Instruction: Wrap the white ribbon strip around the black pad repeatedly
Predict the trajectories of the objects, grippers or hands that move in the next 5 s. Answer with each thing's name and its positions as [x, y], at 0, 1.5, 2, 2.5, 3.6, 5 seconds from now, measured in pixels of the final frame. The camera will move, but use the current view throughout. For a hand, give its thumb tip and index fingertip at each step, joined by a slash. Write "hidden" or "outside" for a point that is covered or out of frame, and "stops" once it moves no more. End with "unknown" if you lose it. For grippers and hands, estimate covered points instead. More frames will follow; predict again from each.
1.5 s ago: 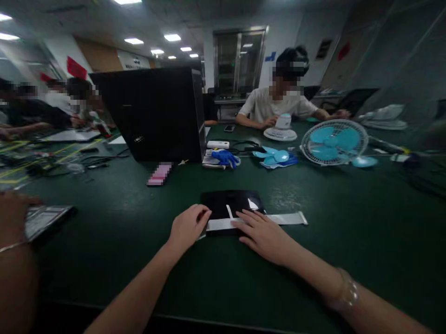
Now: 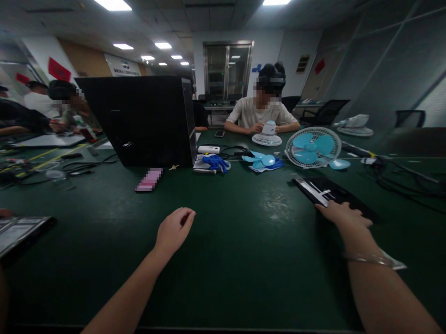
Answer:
black glossy pad: [333, 198] [342, 200] [342, 200] [342, 200] [238, 205] [226, 214]
white ribbon strip: [334, 211] [332, 196] [243, 209] [245, 229] [246, 271] [246, 223]
left hand: [193, 214]/[195, 217] [198, 219]/[201, 218] [194, 209]/[206, 213] [206, 230]/[211, 234] [208, 243]/[213, 244] [209, 235]/[209, 224]
right hand: [318, 201]/[331, 203] [333, 206]/[333, 202] [261, 214]/[247, 202] [256, 240]/[239, 220] [255, 227]/[240, 215] [264, 223]/[243, 215]

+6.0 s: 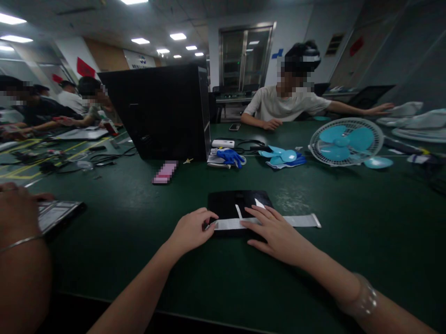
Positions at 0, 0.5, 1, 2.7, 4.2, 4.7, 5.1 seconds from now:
black glossy pad: [240, 212] [240, 212] [240, 212] hidden hidden [257, 206] [245, 212]
white ribbon strip: [258, 223] [259, 224] [257, 222] hidden [268, 238] [259, 241] [261, 252]
left hand: [217, 226]/[219, 220] [215, 224]/[218, 216] [206, 205]/[205, 193] [212, 212]/[212, 203] [221, 230]/[224, 231] [225, 238]/[225, 240] [225, 240]/[225, 243]
right hand: [250, 242]/[241, 222] [252, 242]/[240, 220] [260, 237]/[250, 213] unknown

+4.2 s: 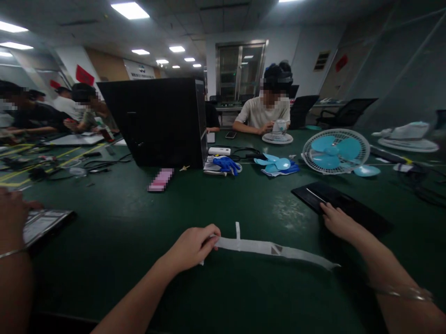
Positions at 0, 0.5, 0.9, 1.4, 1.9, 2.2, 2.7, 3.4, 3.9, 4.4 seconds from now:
black glossy pad: hidden [252, 214] [241, 221] stops
white ribbon strip: [263, 248] [255, 251] [257, 262] [251, 244] [255, 232] stops
left hand: [216, 240]/[220, 241] [220, 249]/[221, 250] [221, 251]/[220, 253] [220, 238]/[219, 243] [215, 228]/[216, 232] [212, 227]/[212, 226] [217, 229]/[216, 225] [210, 222]/[207, 219] [198, 212]/[199, 208] [199, 212]/[201, 208]

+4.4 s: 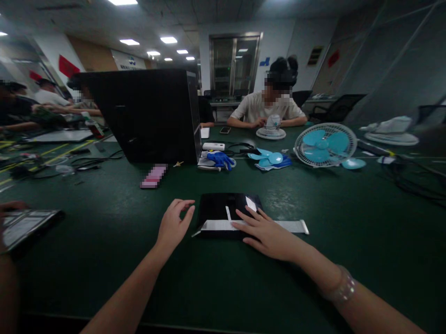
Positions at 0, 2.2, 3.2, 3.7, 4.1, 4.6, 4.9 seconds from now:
black glossy pad: [231, 214] [347, 199] hidden hidden [237, 208] stops
white ribbon strip: [247, 225] [345, 210] [256, 240] [256, 254] [251, 264] [240, 230] [247, 218]
left hand: [193, 207]/[194, 202] [196, 211]/[198, 206] [210, 228]/[214, 234] [212, 235]/[211, 241] [212, 239]/[211, 243] [207, 220]/[209, 223] [202, 214]/[205, 208]
right hand: [246, 239]/[233, 223] [339, 200]/[342, 202] unknown

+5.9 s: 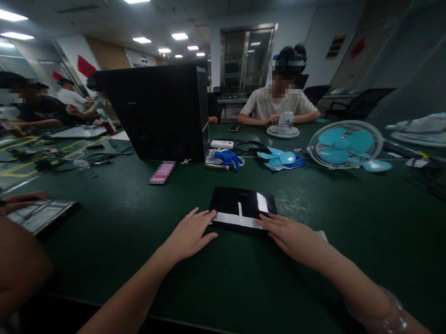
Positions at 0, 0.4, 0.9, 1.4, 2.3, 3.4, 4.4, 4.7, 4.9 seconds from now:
black glossy pad: [243, 209] [243, 209] [243, 209] [243, 214] [318, 194] [380, 211] [380, 211] [381, 212] [374, 210]
white ribbon strip: [257, 224] [258, 227] [259, 228] [259, 228] [318, 204] [362, 214] [259, 237] [257, 232] [257, 233]
left hand: [218, 235]/[219, 213] [215, 225]/[218, 217] [214, 219]/[212, 207] [210, 214]/[210, 206] [209, 215]/[210, 208] [207, 212]/[209, 206] [218, 231]/[223, 229] [216, 229]/[219, 228] [215, 228]/[219, 229]
right hand: [273, 234]/[256, 221] [267, 232]/[252, 220] [248, 243]/[240, 221] [251, 239]/[241, 215] [312, 206]/[317, 193] [357, 209]/[367, 212] [305, 206]/[302, 199] [343, 206]/[351, 203] [334, 211]/[340, 204]

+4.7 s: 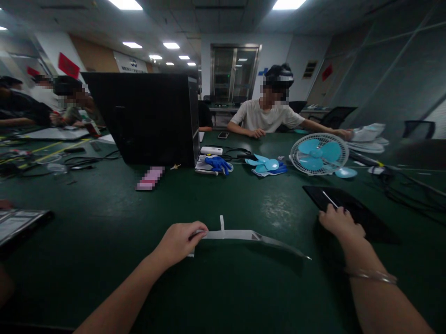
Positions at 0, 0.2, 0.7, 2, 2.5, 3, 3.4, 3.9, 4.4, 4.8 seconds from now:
black glossy pad: [348, 212] [343, 210] [247, 205] [236, 213] [234, 212] [232, 220] stops
white ribbon strip: [244, 235] [244, 236] [241, 271] [248, 224] [246, 225] [247, 233] stops
left hand: [205, 234]/[208, 233] [204, 233]/[208, 234] [203, 241]/[204, 242] [202, 228]/[204, 206] [204, 236]/[205, 209] [204, 239]/[207, 231] [202, 232]/[208, 227] [201, 232]/[204, 230] [198, 220]/[198, 217] [205, 236]/[193, 240]
right hand: [319, 208]/[325, 205] [312, 212]/[317, 206] [259, 230]/[244, 217] [261, 232]/[253, 219] [261, 233]/[254, 222] [264, 239]/[255, 228] [258, 240]/[246, 222] [240, 246]/[231, 230] [241, 248]/[230, 227] [248, 241]/[239, 228]

